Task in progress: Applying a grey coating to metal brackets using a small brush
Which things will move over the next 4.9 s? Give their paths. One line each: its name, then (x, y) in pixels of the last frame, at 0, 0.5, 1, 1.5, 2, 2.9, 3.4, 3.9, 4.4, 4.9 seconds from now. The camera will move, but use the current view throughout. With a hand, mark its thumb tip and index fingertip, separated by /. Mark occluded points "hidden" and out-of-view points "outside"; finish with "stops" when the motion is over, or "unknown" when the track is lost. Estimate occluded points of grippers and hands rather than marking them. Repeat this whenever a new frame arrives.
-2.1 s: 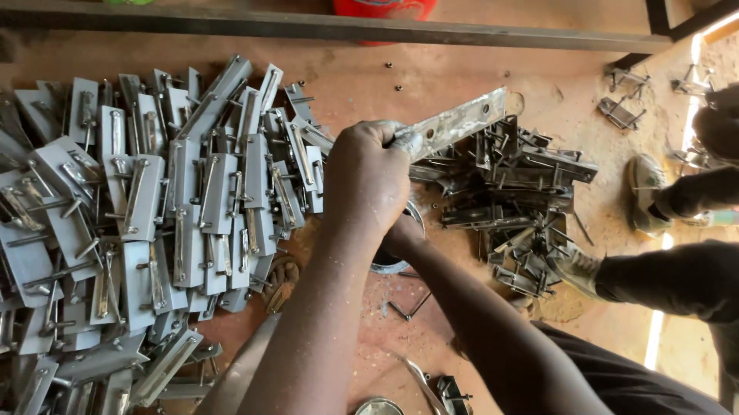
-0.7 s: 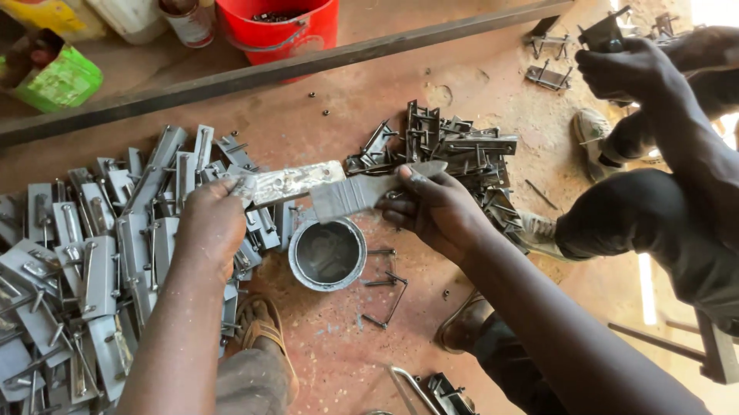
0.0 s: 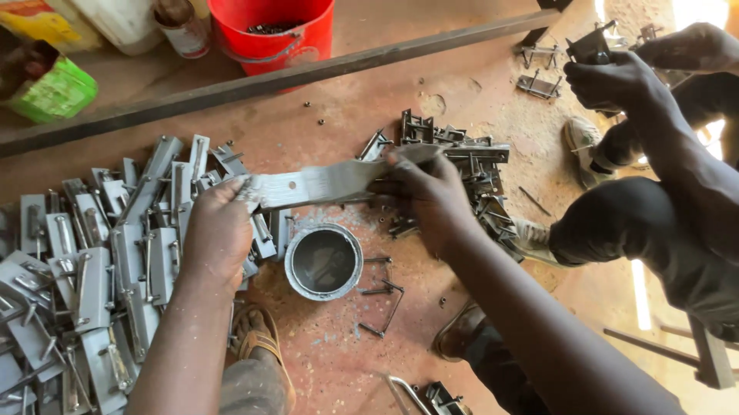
metal angle bracket with holes: (303, 187) (297, 182) (306, 180) (305, 181) (313, 174) (316, 157) (328, 159) (309, 160) (305, 175) (308, 173)
small flat paintbrush: (381, 171) (385, 162) (392, 159) (378, 156) (432, 138) (371, 155) (361, 169) (404, 145) (419, 132) (445, 119)
left hand: (258, 186)/(269, 178) (239, 184)/(246, 175) (253, 175)/(268, 178) (266, 180)/(271, 179) (257, 179)/(263, 174) (272, 165)/(280, 172) (277, 176)/(285, 181) (267, 182)/(274, 192) (261, 178)/(264, 186) (260, 185)/(261, 189)
right hand: (389, 156)/(394, 154) (406, 143)/(414, 145) (414, 139)/(421, 140) (407, 135)/(406, 137) (454, 122)/(460, 122) (402, 141)/(395, 136) (386, 151)/(384, 154) (389, 156)/(389, 141) (445, 125)/(436, 116) (471, 113)/(461, 108)

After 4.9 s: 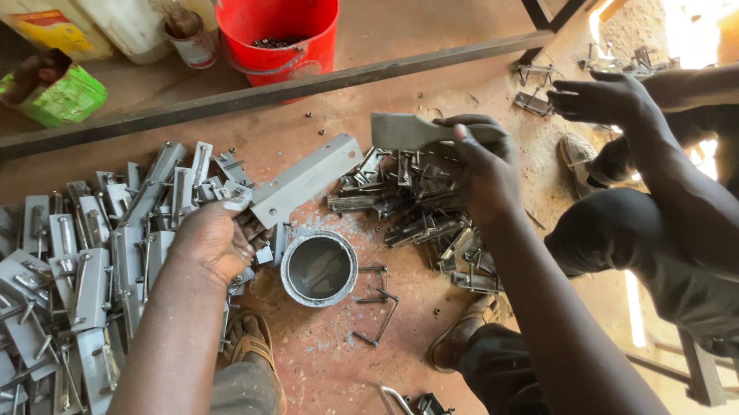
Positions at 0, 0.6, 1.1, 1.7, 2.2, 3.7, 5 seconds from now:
metal angle bracket with holes: (303, 181) (303, 181) (325, 191) (276, 220) (308, 217) (348, 215) (312, 185)
small flat paintbrush: (433, 133) (430, 138) (419, 158) (441, 141) (402, 159) (396, 174) (389, 176)
left hand: (256, 191)/(257, 195) (255, 190)/(253, 192) (275, 192)/(284, 191) (234, 236)/(241, 224) (291, 217)/(293, 215) (315, 222)/(317, 223) (277, 200)/(275, 193)
right hand: (458, 128)/(449, 123) (457, 131)/(453, 127) (434, 139)/(441, 139) (460, 128)/(465, 132) (382, 176)/(380, 176) (378, 175)/(383, 170) (394, 156)/(391, 164)

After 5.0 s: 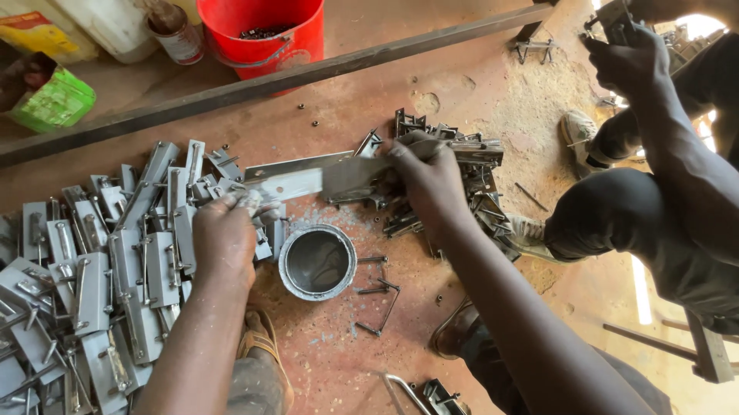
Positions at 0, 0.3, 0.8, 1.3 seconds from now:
small flat paintbrush: (375, 165) (393, 158) (393, 158) (316, 193)
left hand: (262, 196)/(261, 189) (257, 203)/(251, 198) (234, 208)/(235, 198) (280, 206)/(282, 204)
right hand: (378, 144)/(377, 152) (400, 138)/(401, 148) (387, 145)/(393, 141) (307, 203)/(302, 191)

